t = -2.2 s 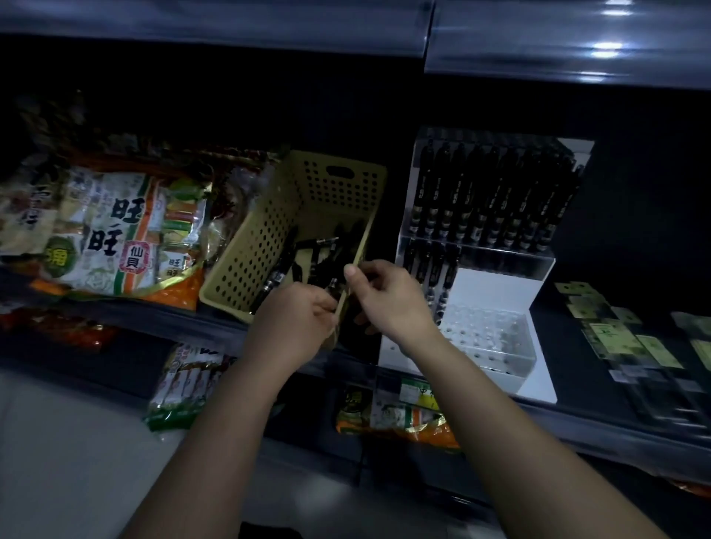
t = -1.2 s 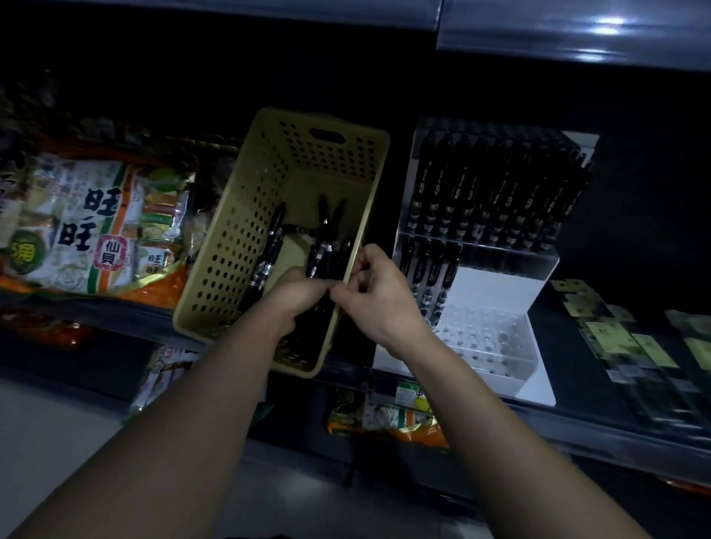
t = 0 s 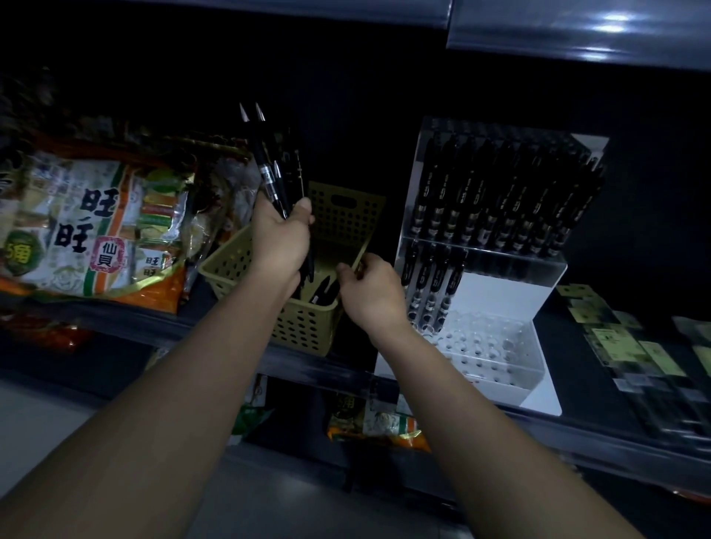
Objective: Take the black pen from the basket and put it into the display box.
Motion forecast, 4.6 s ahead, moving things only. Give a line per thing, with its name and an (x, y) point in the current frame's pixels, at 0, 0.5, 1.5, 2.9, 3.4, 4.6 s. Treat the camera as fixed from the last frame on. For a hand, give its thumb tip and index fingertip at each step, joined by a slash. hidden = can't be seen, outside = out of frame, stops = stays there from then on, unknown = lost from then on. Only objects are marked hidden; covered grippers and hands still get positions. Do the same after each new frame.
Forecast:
bunch of black pens: (283, 200) (314, 187) (439, 333) (414, 342) (348, 324) (375, 313)
left hand: (304, 200)/(299, 191) (340, 173)/(334, 174) (462, 373)/(465, 361) (426, 379)/(422, 356) (377, 307)/(368, 279) (401, 333)/(393, 300)
right hand: (341, 260)/(345, 263) (395, 222)/(345, 224) (432, 294)/(420, 268) (497, 226)/(486, 239) (457, 214)/(451, 220) (391, 269)/(402, 293)

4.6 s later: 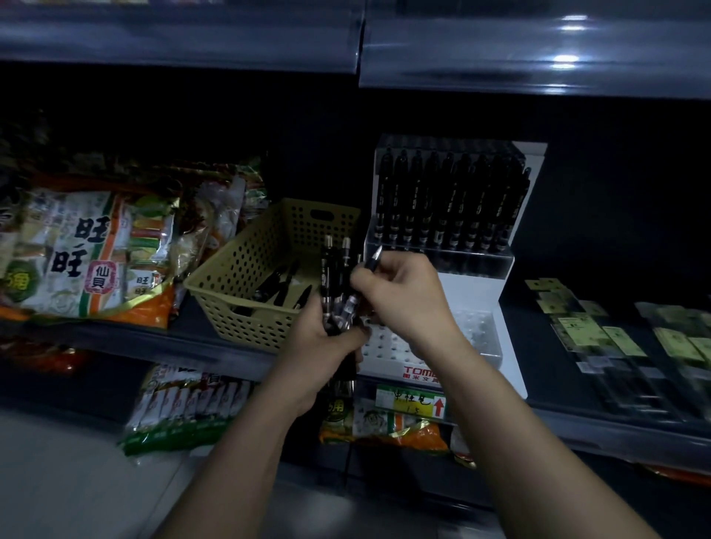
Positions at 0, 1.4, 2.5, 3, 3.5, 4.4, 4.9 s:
bunch of black pens: (339, 311) (321, 301) (360, 334) (356, 332) (356, 334) (368, 335) (366, 340)
black pen: hidden (355, 284) (445, 269) (428, 289) stops
black pen: hidden hidden hidden hidden hidden (406, 292) (452, 267)
left hand: (366, 329)/(358, 299) (361, 292)/(356, 300) (383, 314)/(379, 323) (381, 313)/(376, 321) (380, 313)/(375, 321) (396, 319)/(397, 323) (392, 326)/(382, 332)
right hand: (351, 271)/(363, 292) (359, 298)/(366, 299) (441, 263)/(449, 258) (421, 286)/(432, 296) (428, 288)/(439, 285) (407, 267)/(417, 274) (448, 254)/(465, 261)

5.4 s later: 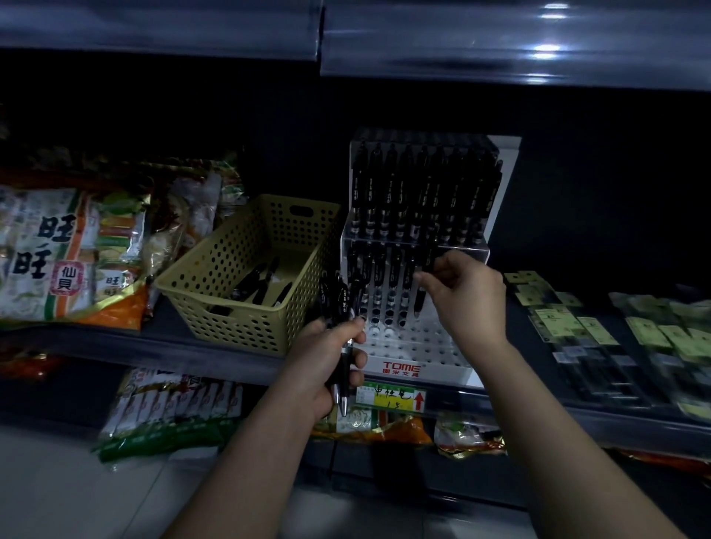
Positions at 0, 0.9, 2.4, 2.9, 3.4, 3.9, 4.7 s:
bunch of black pens: (342, 336) (349, 335) (356, 340) stops
black pen: hidden hidden (449, 266) (437, 287) stops
left hand: (367, 320)/(360, 327) (376, 319)/(370, 325) (377, 320)/(379, 324) (377, 322)/(381, 323) (380, 322)/(382, 324) (378, 322)/(382, 323) (382, 325)/(388, 324)
right hand: (417, 269)/(430, 269) (400, 270)/(432, 277) (446, 251)/(456, 261) (436, 279)/(446, 287) (438, 281)/(445, 290) (436, 281)/(444, 291) (434, 291)/(444, 302)

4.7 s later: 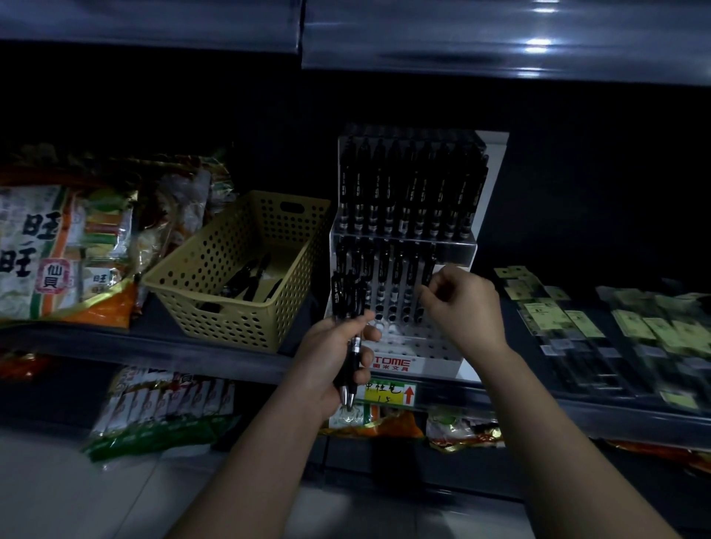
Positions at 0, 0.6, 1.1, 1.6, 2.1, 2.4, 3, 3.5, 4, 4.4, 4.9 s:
bunch of black pens: (350, 337) (359, 332) (363, 334) (371, 336) (370, 337) (372, 337) (378, 332) (374, 339) (376, 337) (378, 335) (378, 322)
black pen: hidden (385, 298) (416, 281) (460, 257) (441, 283) (439, 284) hidden hidden (440, 284) stops
black pen: hidden hidden hidden hidden hidden hidden (402, 303) (436, 274) (472, 259) (455, 285) hidden
left hand: (371, 320)/(377, 319) (385, 317)/(395, 319) (388, 316)/(397, 317) (389, 322)/(402, 323) (389, 326)/(398, 321) (395, 323)/(400, 321) (402, 318)/(415, 318) (396, 318)/(405, 319) (382, 310)/(387, 324) (381, 308)/(393, 321) (386, 312)/(393, 312)
right hand: (423, 286)/(433, 297) (391, 271)/(393, 282) (425, 255)/(436, 261) (461, 239)/(473, 251) (441, 269)/(454, 278) (434, 274)/(450, 284) (400, 269)/(411, 284) (453, 237)/(465, 250) (474, 238)/(485, 253) (451, 266)/(465, 278) (425, 248)/(447, 272)

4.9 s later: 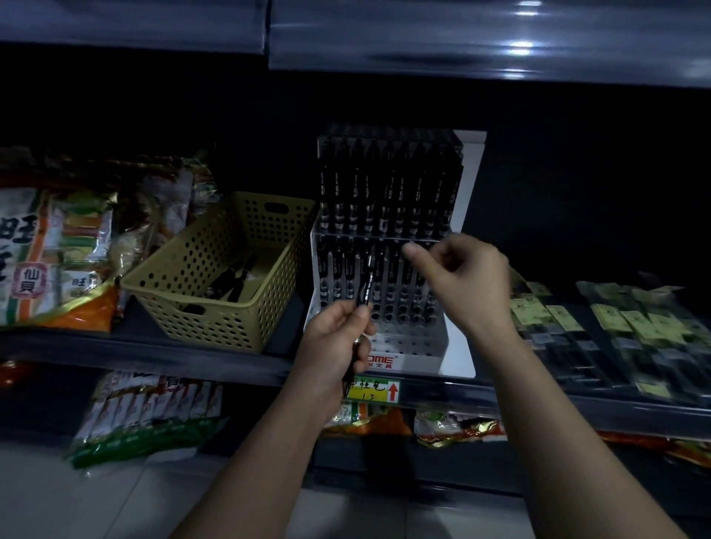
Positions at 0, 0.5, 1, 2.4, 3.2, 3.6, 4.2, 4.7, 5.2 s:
yellow-green perforated plastic basket: (223, 269) (223, 269) (216, 264) (205, 256) (194, 249) (192, 249) (191, 246) (218, 257) (219, 272)
black pen: hidden (342, 292) (337, 266) (317, 286) hidden hidden hidden hidden hidden
bunch of black pens: (230, 280) (230, 280) (230, 280) (230, 280) (230, 280) (243, 292) (237, 281) (180, 236) (159, 199)
left hand: (367, 309)/(374, 310) (339, 298)/(344, 293) (265, 299)/(263, 276) (241, 302)/(257, 295) (201, 294)/(193, 275) (255, 320)/(214, 287) (235, 303)/(234, 290) (208, 235)/(209, 227) (191, 186)/(196, 182)
right hand: (403, 246)/(425, 269) (341, 256)/(348, 266) (345, 236)/(353, 237) (308, 265)/(329, 276) (255, 284)/(262, 276) (254, 286)/(260, 277) (254, 282)/(259, 270) (267, 265)/(264, 265) (263, 263)/(261, 263)

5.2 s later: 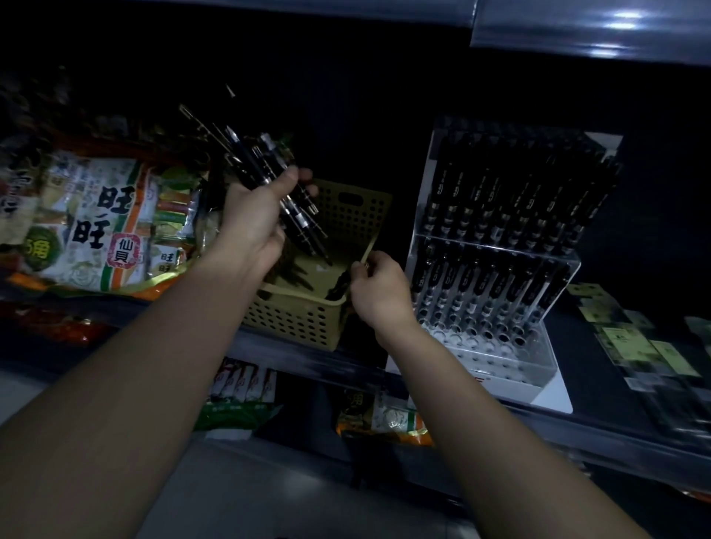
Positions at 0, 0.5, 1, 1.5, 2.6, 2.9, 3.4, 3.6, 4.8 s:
bunch of black pens: (267, 183) (320, 216) (405, 308) (452, 364) (401, 342) (399, 338) (408, 341) (429, 349) (448, 377)
left hand: (298, 172)/(301, 168) (345, 189)/(347, 186) (422, 304)/(434, 294) (458, 377)/(452, 373) (404, 311)/(414, 309) (416, 309)/(418, 293) (404, 291)/(411, 302) (430, 314)/(433, 321) (441, 321)/(461, 341)
right hand: (355, 259)/(349, 259) (422, 228)/(360, 238) (431, 248)/(385, 284) (412, 319)/(412, 301) (487, 254)/(470, 271) (493, 255)/(475, 258) (411, 308)/(416, 328) (433, 277)/(430, 262) (452, 272)/(442, 277)

